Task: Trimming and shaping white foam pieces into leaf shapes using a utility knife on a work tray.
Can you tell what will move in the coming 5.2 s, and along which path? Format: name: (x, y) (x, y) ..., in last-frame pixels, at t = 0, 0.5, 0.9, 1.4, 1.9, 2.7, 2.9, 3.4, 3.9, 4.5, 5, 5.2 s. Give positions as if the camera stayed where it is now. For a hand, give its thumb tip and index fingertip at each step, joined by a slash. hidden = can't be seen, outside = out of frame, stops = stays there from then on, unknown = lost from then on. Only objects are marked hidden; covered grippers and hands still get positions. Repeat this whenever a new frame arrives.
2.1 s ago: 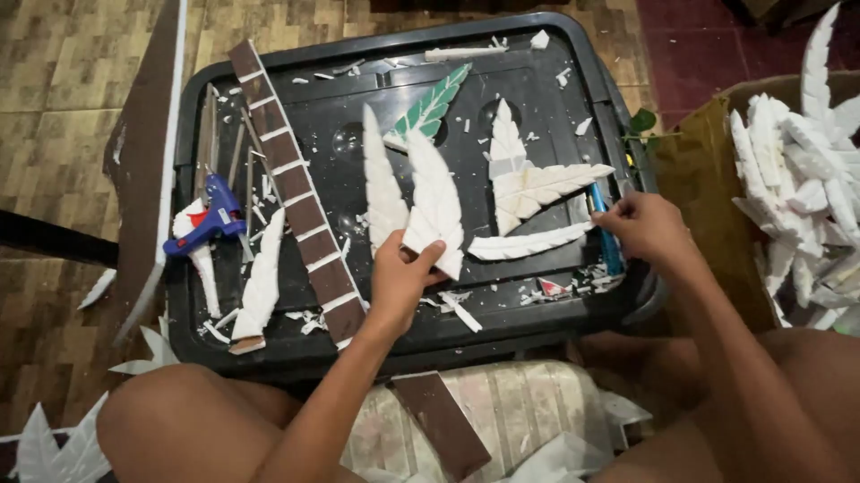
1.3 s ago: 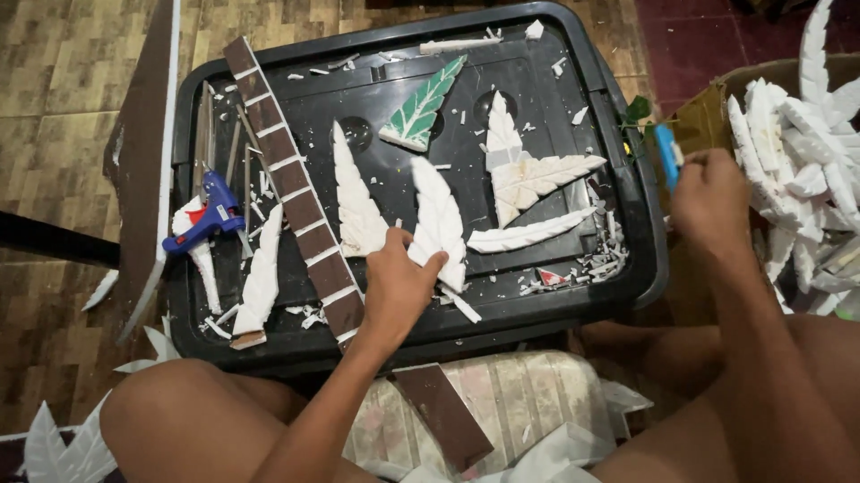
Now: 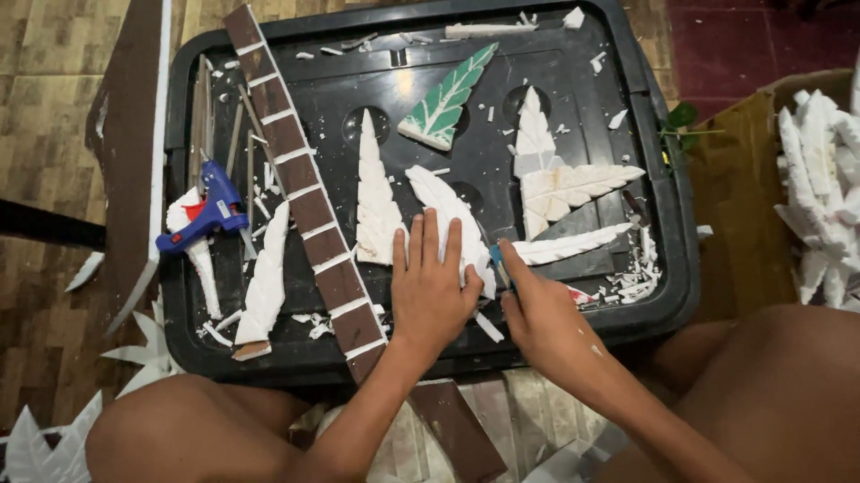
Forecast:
blue utility knife: (499, 260) (494, 261) (494, 263) hidden hidden hidden hidden hidden hidden (514, 294) stops
right hand: (509, 299)/(500, 242) (506, 299)/(498, 241) (506, 304)/(499, 243) (507, 310)/(497, 250) (504, 315)/(496, 253) (505, 315)/(498, 255) (505, 320)/(497, 255) (505, 321)/(498, 257) (506, 329)/(504, 267) (503, 325)/(505, 266) (500, 336)/(483, 272) (496, 323)/(495, 264)

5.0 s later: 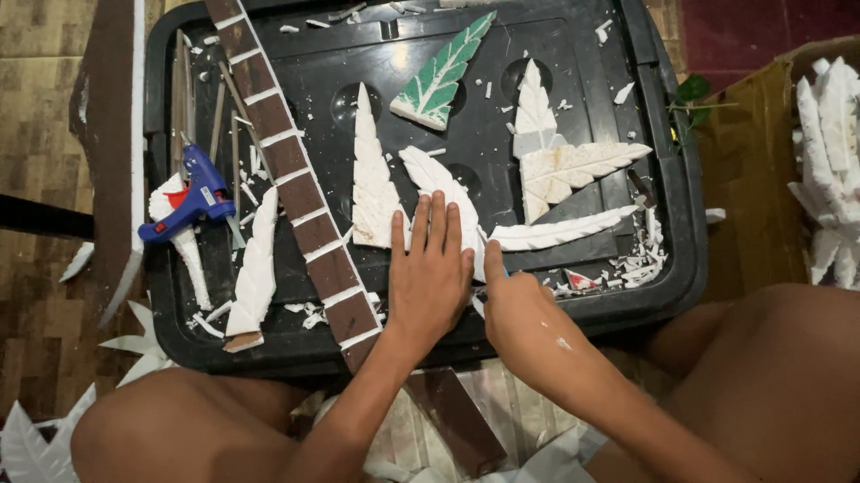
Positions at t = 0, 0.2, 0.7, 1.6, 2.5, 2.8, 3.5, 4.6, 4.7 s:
blue utility knife: (514, 284) (513, 286) (511, 290) (511, 304) (515, 324) (515, 331) (516, 340) (507, 276) (502, 268)
right hand: (501, 323)/(484, 258) (497, 310)/(495, 249) (500, 322)/(502, 258) (500, 340)/(502, 272) (502, 353)/(506, 285) (501, 363)/(509, 293) (501, 375)/(509, 300) (514, 331)/(516, 267) (511, 322)/(510, 261)

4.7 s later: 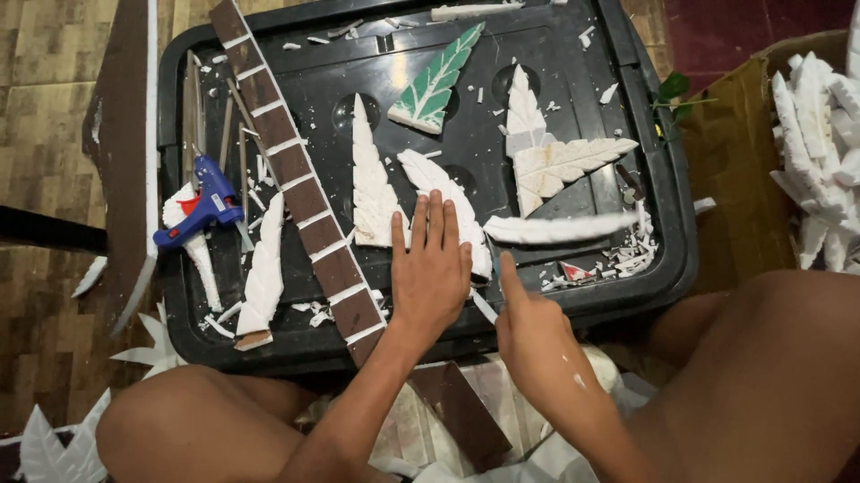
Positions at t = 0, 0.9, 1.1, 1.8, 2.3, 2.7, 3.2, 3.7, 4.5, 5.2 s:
blue utility knife: (499, 267) hidden hidden hidden (516, 328) (558, 288) (609, 241) (615, 310) stops
broad curved white foam leaf: (445, 203) (441, 203) (441, 202) (440, 202) (440, 201) (446, 201) (440, 207) (427, 210) (423, 228) (431, 217)
stained white foam leaf: (559, 164) (559, 164) (559, 164) (559, 164) (559, 164) (559, 164) (559, 164) (559, 164) (554, 175) (516, 218)
narrow curved white foam leaf: (560, 229) (543, 190) (543, 190) (543, 190) (543, 190) (543, 190) (543, 190) (543, 190) (473, 265) (493, 341)
triangular white foam leaf: (372, 184) (372, 184) (372, 184) (372, 184) (372, 184) (372, 184) (372, 184) (372, 184) (345, 190) (334, 199)
long brown strip with white lines: (297, 181) (297, 181) (297, 181) (297, 181) (297, 181) (297, 181) (297, 181) (293, 187) (283, 190) (282, 198)
left hand: (469, 246)/(447, 201) (470, 249)/(446, 204) (470, 249)/(446, 204) (466, 247)/(443, 202) (467, 244)/(444, 199) (467, 243)/(445, 199) (457, 236)/(465, 212) (445, 234)/(436, 203) (418, 219)/(389, 188) (494, 230)/(496, 220)
right hand: (509, 319)/(506, 260) (497, 312)/(495, 255) (495, 312)/(493, 252) (503, 334)/(501, 271) (506, 359)/(507, 294) (540, 385)/(526, 317) (590, 273)/(608, 235) (495, 290)/(485, 263) (537, 216)/(552, 199) (523, 245)/(520, 158)

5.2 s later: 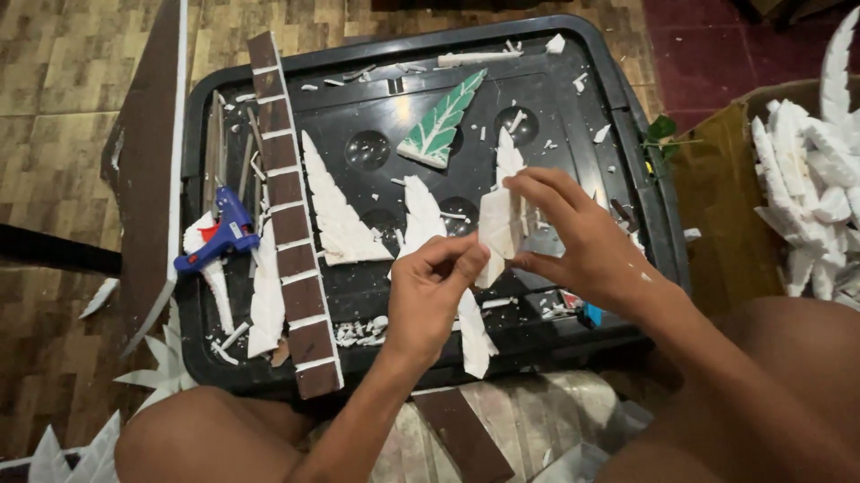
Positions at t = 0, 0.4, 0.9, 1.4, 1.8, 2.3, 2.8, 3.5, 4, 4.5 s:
blue utility knife: (591, 311) (591, 311) (591, 311) (591, 311) (591, 311) (591, 311) (588, 261) (503, 303) (503, 303) (504, 294)
stained white foam leaf: (497, 231) (498, 239) (509, 237) (482, 255) (476, 246) (471, 250) (460, 241) (452, 254) stops
left hand: (483, 247)/(485, 238) (485, 251)/(485, 246) (494, 275)/(496, 234) (465, 253)/(494, 265) (473, 259)/(482, 251) (477, 264)/(483, 253) (466, 253)/(472, 256) (433, 236)/(465, 256) (428, 236)/(468, 262) (423, 227)/(462, 259)
right hand: (510, 261)/(505, 181) (511, 265)/(507, 183) (518, 260)/(523, 182) (504, 300)/(488, 217) (506, 289)/(504, 226) (516, 264)/(501, 242) (569, 251)/(613, 269) (505, 328)/(504, 293) (505, 327)/(511, 295) (499, 314)/(503, 284)

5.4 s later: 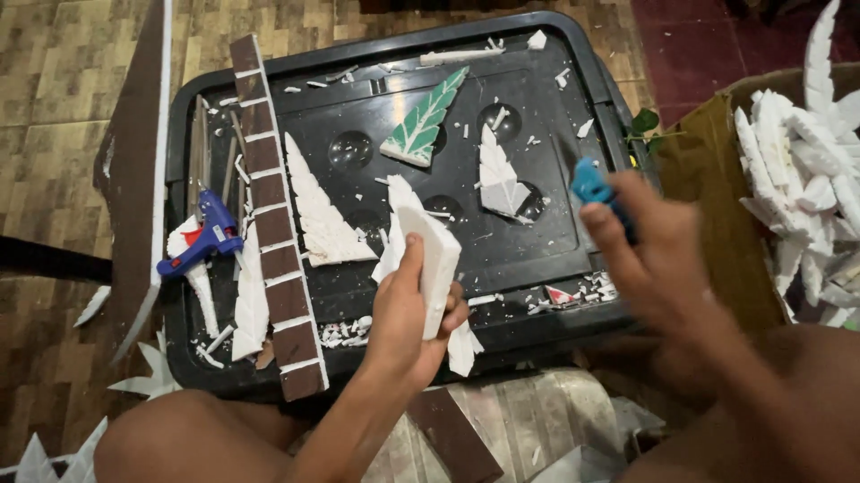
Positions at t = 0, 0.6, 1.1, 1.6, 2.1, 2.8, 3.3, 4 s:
blue utility knife: (594, 190) (497, 313) (491, 341) (503, 283) (540, 210) hidden hidden hidden
broad curved white foam leaf: (398, 221) (398, 221) (398, 221) (398, 221) (398, 221) (408, 241) (377, 193) (359, 197)
stained white foam leaf: (433, 260) (440, 261) (416, 257) (413, 254) (405, 234) (552, 172) (566, 175) (537, 204)
left hand: (410, 233)/(443, 265) (412, 224)/(446, 254) (384, 222)/(420, 251) (384, 237)/(413, 246) (387, 223)/(407, 231) (415, 275)/(380, 246) (407, 230)/(398, 204) (423, 232)/(394, 209)
right hand: (583, 211)/(580, 204) (519, 296)/(495, 328) (510, 316)/(485, 344) (465, 313)/(473, 312) (525, 233)/(548, 215) (534, 206)/(544, 173) (544, 205)/(574, 174) (521, 237)/(538, 204)

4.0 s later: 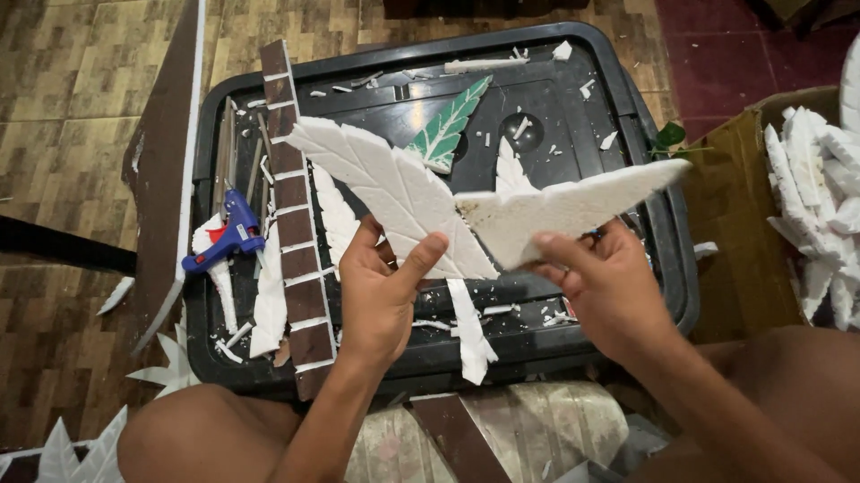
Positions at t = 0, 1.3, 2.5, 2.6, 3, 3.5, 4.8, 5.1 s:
broad curved white foam leaf: (399, 196) (426, 206) (441, 196) (445, 197) (447, 197) (439, 215) (418, 217) (421, 217)
stained white foam leaf: (558, 211) (579, 206) (582, 208) (584, 208) (588, 205) (580, 207) (544, 220) (550, 216)
left hand: (444, 234)/(415, 211) (460, 258)/(449, 227) (475, 254)/(449, 232) (475, 255)/(448, 235) (478, 255)/(448, 233) (505, 274)/(465, 228) (493, 267)/(455, 240) (486, 273)/(457, 237)
right hand: (541, 243)/(558, 211) (594, 221)/(579, 173) (605, 228)/(611, 193) (602, 215)/(603, 198) (609, 215)/(609, 195) (595, 221)/(597, 194) (553, 228)/(553, 192) (555, 230)/(548, 186)

